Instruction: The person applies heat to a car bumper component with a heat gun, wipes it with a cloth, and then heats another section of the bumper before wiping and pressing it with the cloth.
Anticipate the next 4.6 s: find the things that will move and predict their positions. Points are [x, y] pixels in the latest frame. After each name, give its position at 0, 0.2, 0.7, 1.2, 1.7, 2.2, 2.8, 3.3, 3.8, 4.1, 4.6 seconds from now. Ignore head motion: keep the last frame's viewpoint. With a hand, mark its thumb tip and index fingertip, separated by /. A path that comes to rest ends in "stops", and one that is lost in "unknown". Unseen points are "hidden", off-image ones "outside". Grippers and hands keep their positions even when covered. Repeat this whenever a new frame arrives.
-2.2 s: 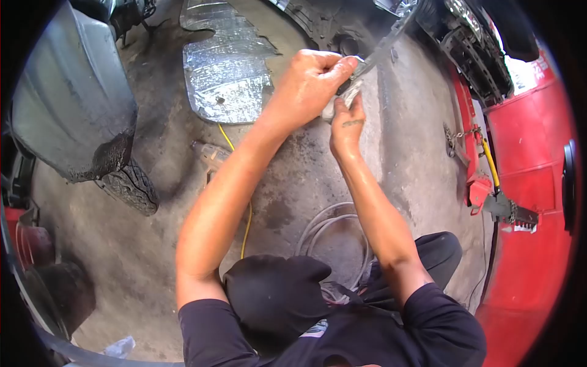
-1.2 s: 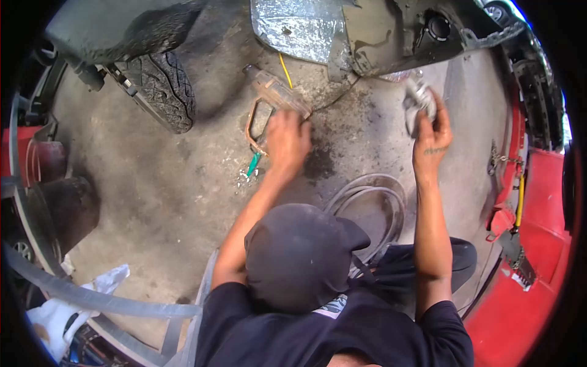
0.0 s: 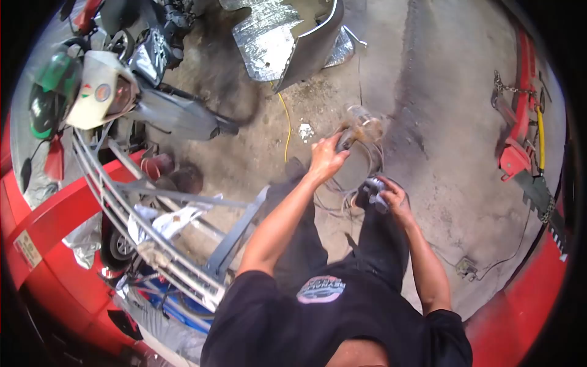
heat gun: [360, 127] [415, 123] [464, 16] hidden hidden hidden hidden hidden hidden outside outside
crumpled white cloth: [374, 191] [422, 199] [443, 123] [497, 79] [483, 2] hidden hidden hidden hidden hidden hidden
left hand: [348, 154]/[341, 134] [401, 160]/[389, 133] [454, 74]/[425, 40] unknown
right hand: [383, 195]/[377, 180] [434, 214]/[434, 191] [484, 129]/[471, 99] [512, 57]/[501, 45] unknown

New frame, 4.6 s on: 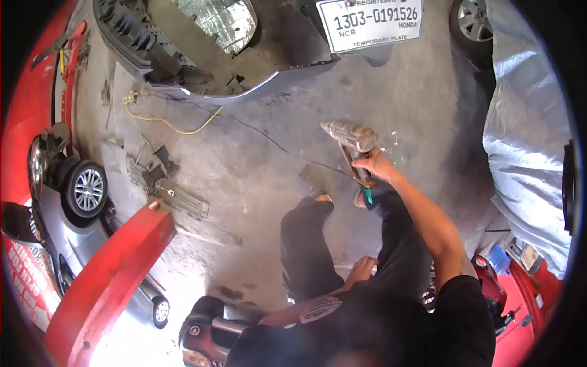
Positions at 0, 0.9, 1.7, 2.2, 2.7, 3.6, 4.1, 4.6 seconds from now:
heat gun: [352, 139] [324, 104] [345, 101] [346, 114] [339, 110] [340, 126] [337, 130] [338, 113]
gray car bumper: [174, 66] [174, 66] [280, 59] [302, 55] [302, 70] [240, 84] [224, 86] [256, 91]
left hand: [372, 270]/[376, 262] [323, 123]/[326, 119] [311, 76]/[314, 56] [300, 81]/[303, 64] [287, 86]/[303, 59] [269, 83]/[245, 84] [232, 92]/[213, 95] [263, 96]/[243, 98]
right hand: [353, 163]/[356, 151] [331, 117]/[325, 117] [346, 117]/[344, 119] [358, 130]/[350, 122] [352, 127]/[348, 123] [351, 141]/[350, 132] [346, 144]/[347, 137] [349, 131]/[349, 117]

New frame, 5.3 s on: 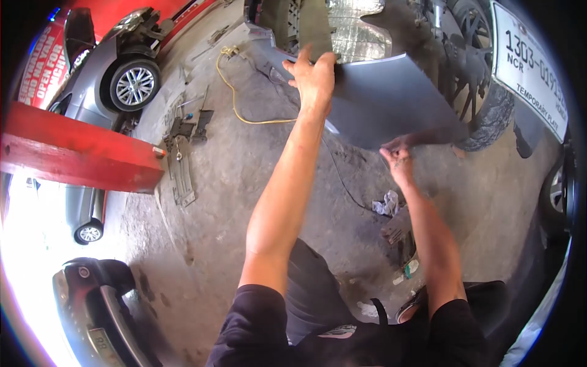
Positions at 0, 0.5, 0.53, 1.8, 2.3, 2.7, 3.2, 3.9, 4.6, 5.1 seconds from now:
heat gun: [399, 231] [399, 231] [399, 231] [420, 178] [440, 175] [445, 173] [431, 165] [397, 126] [369, 99] [360, 99]
gray car bumper: [344, 78] [309, 75] [309, 75] [419, 95] [426, 108] [432, 105] [432, 105] [432, 105] [404, 106] [407, 102]
left hand: [328, 56]/[312, 45] [268, 81]/[274, 71] [266, 79]/[273, 70] [389, 101]/[393, 83] [377, 127]/[391, 101] [401, 162]/[403, 157] [434, 186]/[427, 182] [395, 167]/[397, 150] [377, 107]/[353, 97] [381, 108]/[357, 93]
right hand: [381, 151]/[386, 151] [349, 160]/[353, 155] [353, 162]/[357, 156] [430, 200]/[427, 190] [451, 200]/[436, 190] [459, 195]/[446, 192] [448, 189]/[434, 187] [411, 153]/[413, 137] [393, 121]/[393, 101] [388, 120]/[391, 102]

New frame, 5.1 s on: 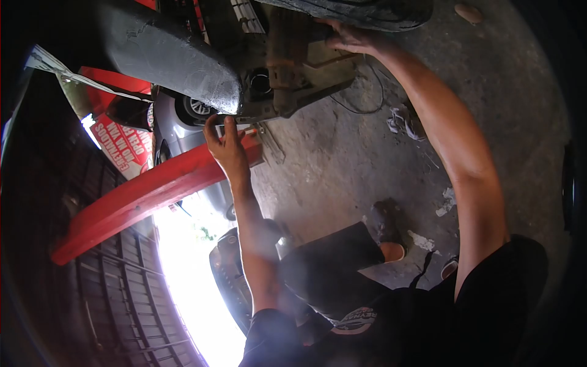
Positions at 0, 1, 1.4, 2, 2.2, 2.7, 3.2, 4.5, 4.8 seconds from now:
gray car bumper: [255, 73] [241, 67] [237, 69] [238, 67] [239, 66] [239, 67] [238, 65] [243, 62] [244, 62]
left hand: [228, 117]/[220, 114] [228, 116]/[221, 112] [228, 115]/[220, 112] [228, 115]/[211, 115] [227, 115]/[210, 117] [229, 116]/[207, 118] [229, 117]/[209, 114] stops

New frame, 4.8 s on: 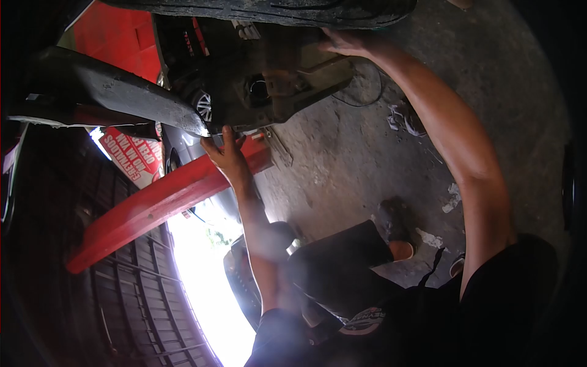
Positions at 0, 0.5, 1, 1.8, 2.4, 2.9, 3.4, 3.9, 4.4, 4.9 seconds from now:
heat gun: [283, 61] [286, 59] [281, 60] [282, 62] [336, 64] [354, 86] [355, 97] [354, 106] [354, 112] [353, 107]
gray car bumper: [235, 73] [236, 72] [235, 75] [235, 75] [244, 82] [234, 88] [225, 94] [228, 92] stops
right hand: [331, 43]/[321, 24] [331, 42]/[321, 22] [326, 40]/[314, 20] [325, 43]/[312, 20] [370, 81]/[370, 52] [379, 108]/[381, 82] [379, 120]/[386, 94] [376, 134]/[384, 114] [377, 137]/[385, 120] [377, 133]/[386, 107]

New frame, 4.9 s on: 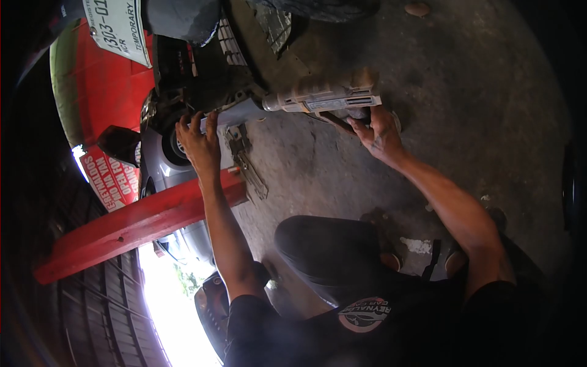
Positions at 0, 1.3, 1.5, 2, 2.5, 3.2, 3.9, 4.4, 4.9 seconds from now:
heat gun: [328, 97] [320, 75] [307, 69] [277, 67] [269, 66] [268, 67] [298, 67] [330, 89] [328, 94]
gray car bumper: [218, 83] [223, 81] [224, 82] [227, 86] [230, 80] [225, 77] [226, 83] [211, 89] [206, 88]
right hand: [352, 122]/[358, 94] [345, 93]/[347, 65] [334, 81]/[334, 62] [306, 65]/[302, 59] [298, 58]/[293, 46] [301, 56]/[295, 42] [330, 73]/[332, 52] [348, 106]/[355, 88] [350, 118]/[356, 100]

